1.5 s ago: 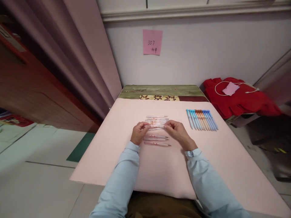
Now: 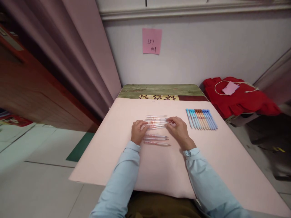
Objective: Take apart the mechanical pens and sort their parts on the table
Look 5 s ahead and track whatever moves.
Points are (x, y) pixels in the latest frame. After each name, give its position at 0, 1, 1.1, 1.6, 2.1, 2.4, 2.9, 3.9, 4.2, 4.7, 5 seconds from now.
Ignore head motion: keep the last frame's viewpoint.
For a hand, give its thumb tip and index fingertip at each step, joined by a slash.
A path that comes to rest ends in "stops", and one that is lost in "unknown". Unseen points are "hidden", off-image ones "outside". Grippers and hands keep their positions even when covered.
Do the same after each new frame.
white and pink pen: (156, 136) (156, 127) (156, 127) (157, 127) (157, 127) (157, 128) (157, 130) hidden hidden hidden hidden
white and pink pen: (156, 139) (156, 139) (156, 139) (156, 139) (156, 139) (156, 139) (156, 139) (156, 129) stops
left hand: (148, 126)/(148, 124) (151, 127)/(152, 126) (151, 127)/(151, 127) (150, 126)/(151, 128) (150, 127)/(151, 128) (150, 126)/(150, 128) (151, 130)/(151, 128) stops
right hand: (168, 124)/(167, 122) (164, 126)/(164, 133) (163, 128)/(164, 131) (163, 130)/(164, 125) (164, 127)/(165, 131) (164, 129)/(165, 127) (165, 131)/(167, 129) (163, 129)/(165, 135) (162, 133)/(163, 127) (165, 127)/(168, 135) (164, 130)/(166, 130)

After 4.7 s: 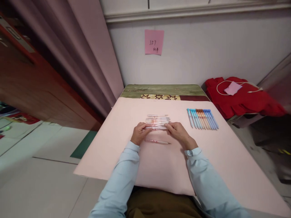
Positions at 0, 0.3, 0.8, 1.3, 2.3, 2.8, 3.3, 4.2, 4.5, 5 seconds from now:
white and pink pen: (157, 142) (157, 142) (157, 142) (157, 142) (157, 127) (157, 127) (157, 128) (158, 128) (159, 129) hidden
left hand: (152, 129)/(153, 127) (152, 129)/(152, 127) (150, 126)/(147, 132) (148, 124)/(144, 131) (152, 129)/(152, 127) (152, 128)/(152, 127) (151, 128)/(152, 127) (151, 128)/(151, 127) (152, 129)/(152, 129) (151, 139)/(155, 115)
right hand: (165, 126)/(168, 133) (164, 129)/(166, 129) (165, 131)/(167, 129) (165, 132)/(167, 129) (163, 127)/(163, 129) (163, 128)/(166, 131) (163, 129)/(165, 127) (166, 129)/(167, 128) (167, 131)/(168, 129) (165, 140)/(163, 116)

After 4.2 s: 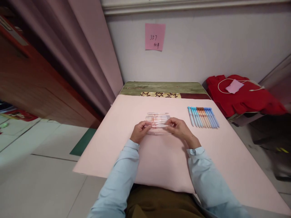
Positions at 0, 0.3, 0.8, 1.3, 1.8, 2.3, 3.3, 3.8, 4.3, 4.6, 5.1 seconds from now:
bunch of pink pen caps: hidden hidden (152, 122) (152, 120) (152, 121) (151, 120) (145, 117) (138, 109) (136, 109) (135, 111) (130, 111)
bunch of white pen refills: hidden hidden hidden hidden hidden (157, 123) (170, 122) (166, 125) stops
bunch of clear pen barrels: hidden hidden (162, 124) (161, 123) (161, 124) (162, 123) (172, 125) (170, 127) stops
left hand: (151, 126)/(151, 125) (153, 128)/(152, 127) (151, 137)/(155, 113) (150, 133)/(155, 117) (152, 128)/(155, 120) (152, 126)/(153, 123) (151, 125)/(149, 122) (137, 114)/(137, 110) (139, 116)/(137, 111) (139, 122)/(138, 108) (125, 107)/(126, 106)
right hand: (166, 127)/(168, 127) (168, 130)/(169, 127) (165, 139)/(163, 114) (165, 134)/(161, 116) (166, 132)/(163, 120) (165, 126)/(163, 122) (168, 129)/(167, 124) (166, 129)/(165, 124) stops

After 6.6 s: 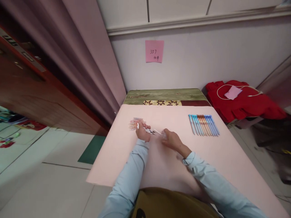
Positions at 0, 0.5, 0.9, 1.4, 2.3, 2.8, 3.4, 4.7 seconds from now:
bunch of white pen refills: (148, 130) (153, 136) (148, 127) (151, 121) (147, 127) (149, 124) stops
bunch of clear pen barrels: (162, 134) (161, 131) (164, 127) (164, 124) (167, 118) (158, 123) stops
left hand: (141, 118)/(142, 125) (156, 123)/(155, 128) (148, 115)/(146, 120) (153, 120)/(151, 118) (164, 133)/(164, 126) (153, 133)/(148, 122) (153, 130)/(151, 117) (143, 134)/(136, 125)
right hand: (165, 141)/(164, 135) (160, 138)/(160, 134) (164, 133)/(164, 130) (163, 129)/(164, 126) (166, 122)/(168, 117) (161, 127)/(158, 122) (157, 133)/(153, 118) (160, 124)/(158, 120)

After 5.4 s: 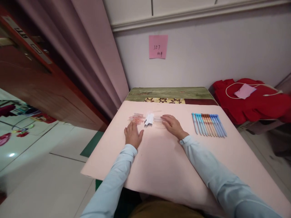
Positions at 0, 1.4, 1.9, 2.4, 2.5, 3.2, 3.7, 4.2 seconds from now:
bunch of blue and brown pens: (208, 125) (208, 125) (208, 125) (208, 125) (208, 125) (208, 125) (203, 122) (198, 120)
left hand: (142, 131)/(136, 123) (137, 131)/(133, 126) (134, 128)/(126, 122) (132, 113)/(133, 113) (132, 113)/(133, 112) (134, 122)/(131, 117) (136, 131)/(135, 126) (136, 131)/(135, 127)
right hand: (164, 122)/(161, 118) (163, 128)/(161, 128) (162, 127)/(161, 126) (162, 126)/(162, 126) (162, 126)/(161, 126) (161, 124)/(161, 125) (200, 116)/(216, 116) (190, 121)/(210, 114)

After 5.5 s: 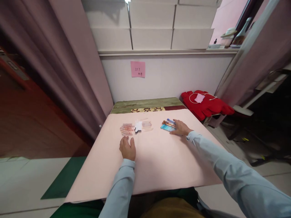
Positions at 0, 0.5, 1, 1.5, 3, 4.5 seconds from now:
bunch of blue and brown pens: (170, 125) (168, 131) (151, 143) (144, 145) (146, 144) (154, 141)
left hand: (131, 139)/(130, 137) (132, 139)/(131, 138) (137, 140)/(137, 137) (145, 149)/(144, 140) (140, 149)/(142, 145) (123, 143)/(126, 140)
right hand: (171, 133)/(173, 120) (172, 138)/(171, 130) (156, 149)/(155, 140) (147, 151)/(143, 142) (149, 145)/(148, 138) (128, 143)/(127, 142)

